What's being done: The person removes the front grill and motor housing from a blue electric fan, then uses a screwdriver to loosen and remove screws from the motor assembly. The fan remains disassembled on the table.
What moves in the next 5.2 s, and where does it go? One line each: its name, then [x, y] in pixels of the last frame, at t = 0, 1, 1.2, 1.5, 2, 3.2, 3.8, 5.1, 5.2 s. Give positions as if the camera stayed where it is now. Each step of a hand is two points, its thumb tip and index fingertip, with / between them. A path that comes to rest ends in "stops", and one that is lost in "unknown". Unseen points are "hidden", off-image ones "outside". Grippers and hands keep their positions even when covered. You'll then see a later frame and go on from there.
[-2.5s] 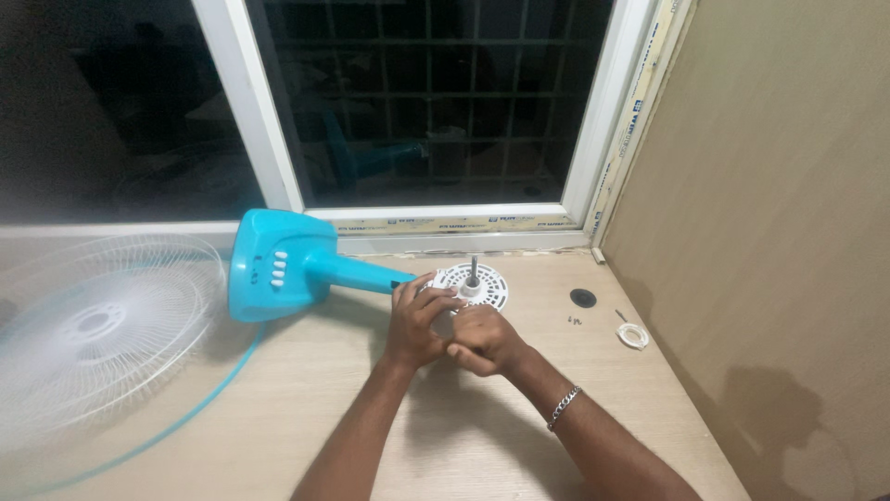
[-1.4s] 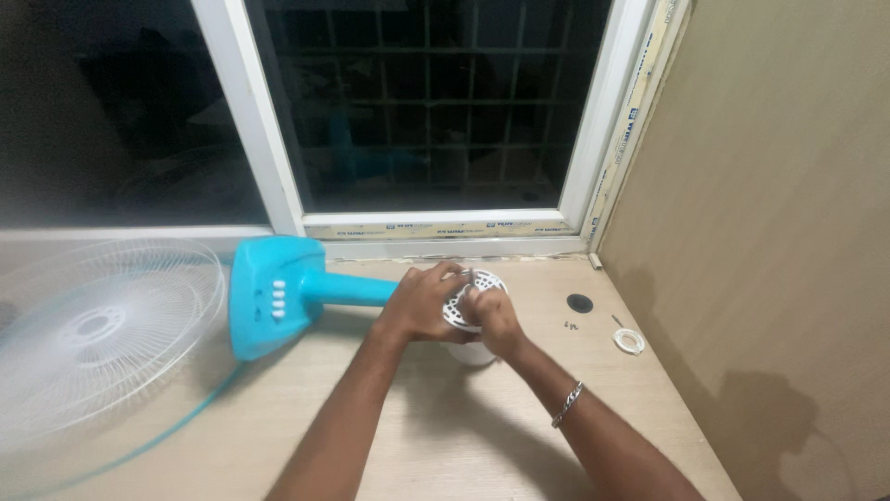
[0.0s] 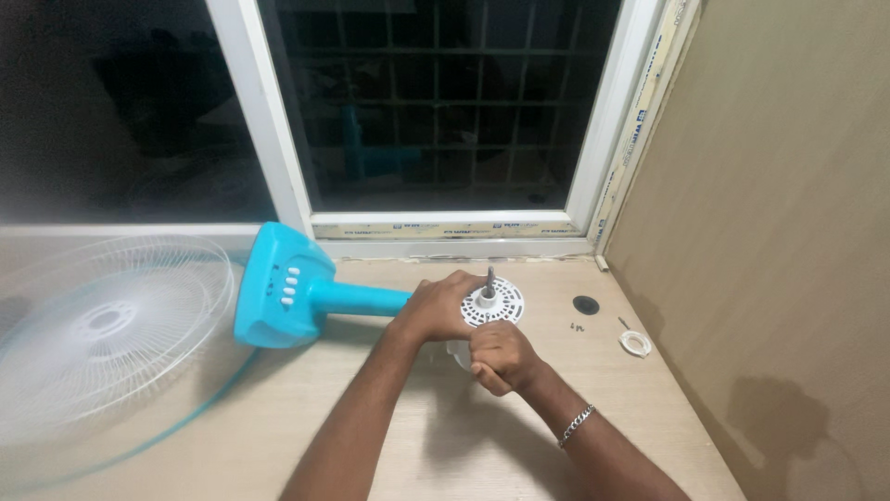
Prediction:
blue fan body with white motor housing: [350, 299] [344, 305] [337, 310] [333, 312] [333, 313] stops
green-handled screwdriver: hidden [535, 282] [525, 293] [517, 303] [505, 318] [491, 302] [494, 308] [499, 326] [498, 329]
left hand: [487, 339]/[485, 282] [480, 353]/[475, 279] [476, 355]/[465, 276] [477, 353]/[465, 279] [480, 357]/[466, 286] [483, 348]/[468, 283] stops
right hand: [474, 355]/[494, 365] [564, 263]/[543, 257] [552, 278]/[534, 299] [530, 295]/[518, 314] [516, 307]/[510, 324] [463, 298]/[475, 288] [468, 307]/[480, 297] [478, 328]/[490, 313] [476, 330]/[484, 314]

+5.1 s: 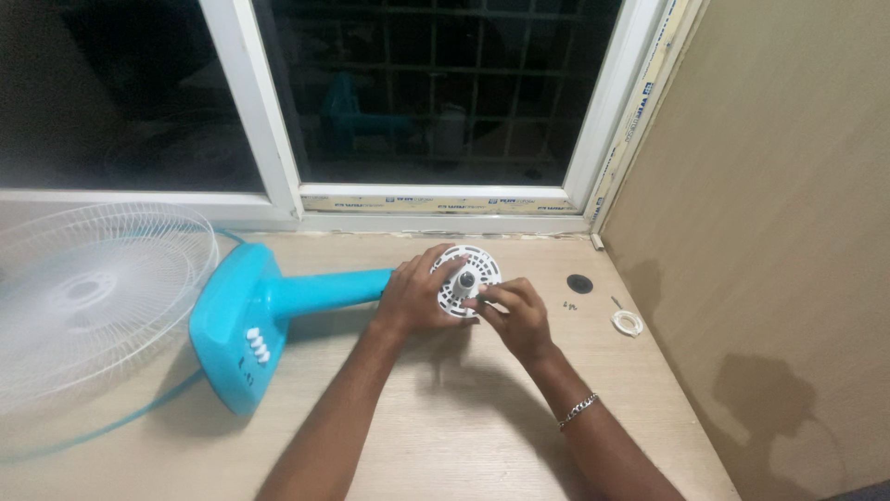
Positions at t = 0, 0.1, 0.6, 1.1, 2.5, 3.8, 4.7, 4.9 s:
right hand: [472, 305]/[486, 291] [470, 308]/[479, 291] [487, 299]/[503, 281] [484, 288]/[495, 277] [491, 297]/[506, 288] [471, 303]/[475, 295] [496, 305]/[514, 294] [506, 322]/[521, 316]

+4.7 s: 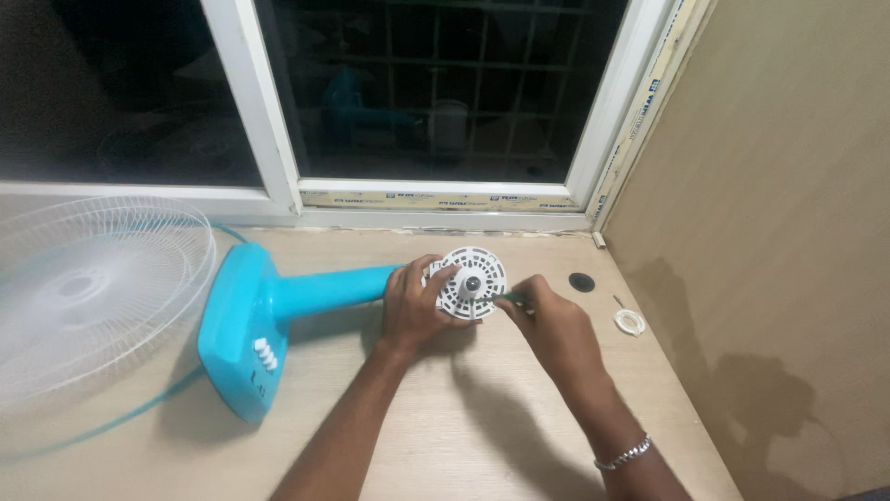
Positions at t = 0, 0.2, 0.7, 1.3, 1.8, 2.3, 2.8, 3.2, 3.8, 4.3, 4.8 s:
green-handled screwdriver: [505, 298] [504, 317] [499, 335] [495, 333] [491, 334] [483, 319] [485, 320] [497, 335] [496, 337] [476, 280] [480, 281]
left hand: [478, 326]/[453, 269] [480, 326]/[454, 268] [477, 327]/[456, 247] [483, 328]/[456, 254] [491, 327]/[460, 259] [483, 326]/[454, 255] [483, 328]/[455, 258] [483, 324]/[459, 260] [484, 312]/[465, 260] [475, 281]/[447, 229] [471, 287]/[447, 235]
right hand: [499, 307]/[518, 295] [508, 324]/[523, 317] [505, 326]/[490, 339] [498, 325]/[493, 332] [494, 328]/[485, 333] [489, 318]/[476, 331] [494, 319]/[487, 332] [490, 319]/[489, 331] [493, 314]/[485, 329] [478, 281]/[475, 299] [489, 292]/[489, 302]

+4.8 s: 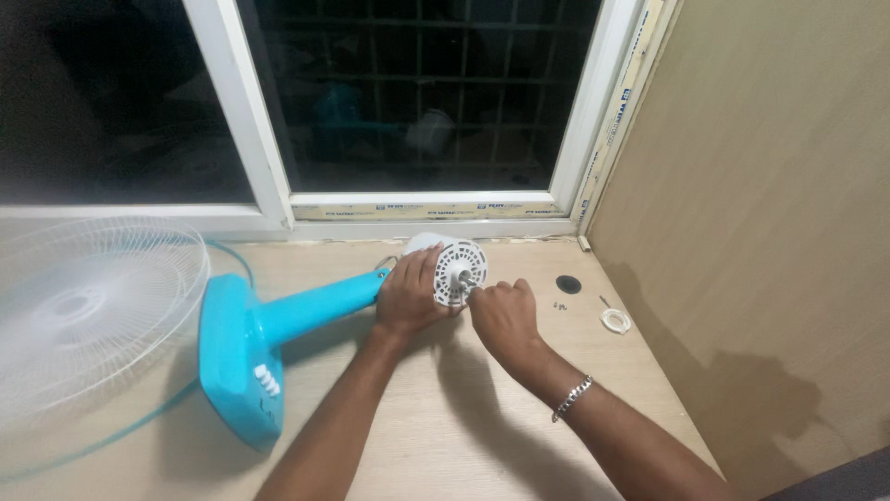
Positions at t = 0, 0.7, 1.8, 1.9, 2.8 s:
green-handled screwdriver: [471, 289] [516, 285] [537, 272] [533, 268] [479, 267]
left hand: [462, 295]/[437, 245] [458, 339]/[445, 251] [455, 362]/[448, 273] [458, 354]/[450, 274] [453, 351]/[447, 292]
right hand: [480, 300]/[480, 309] [512, 296]/[505, 278] [532, 264]/[535, 258] [540, 258]/[539, 257] [477, 253]/[472, 247]

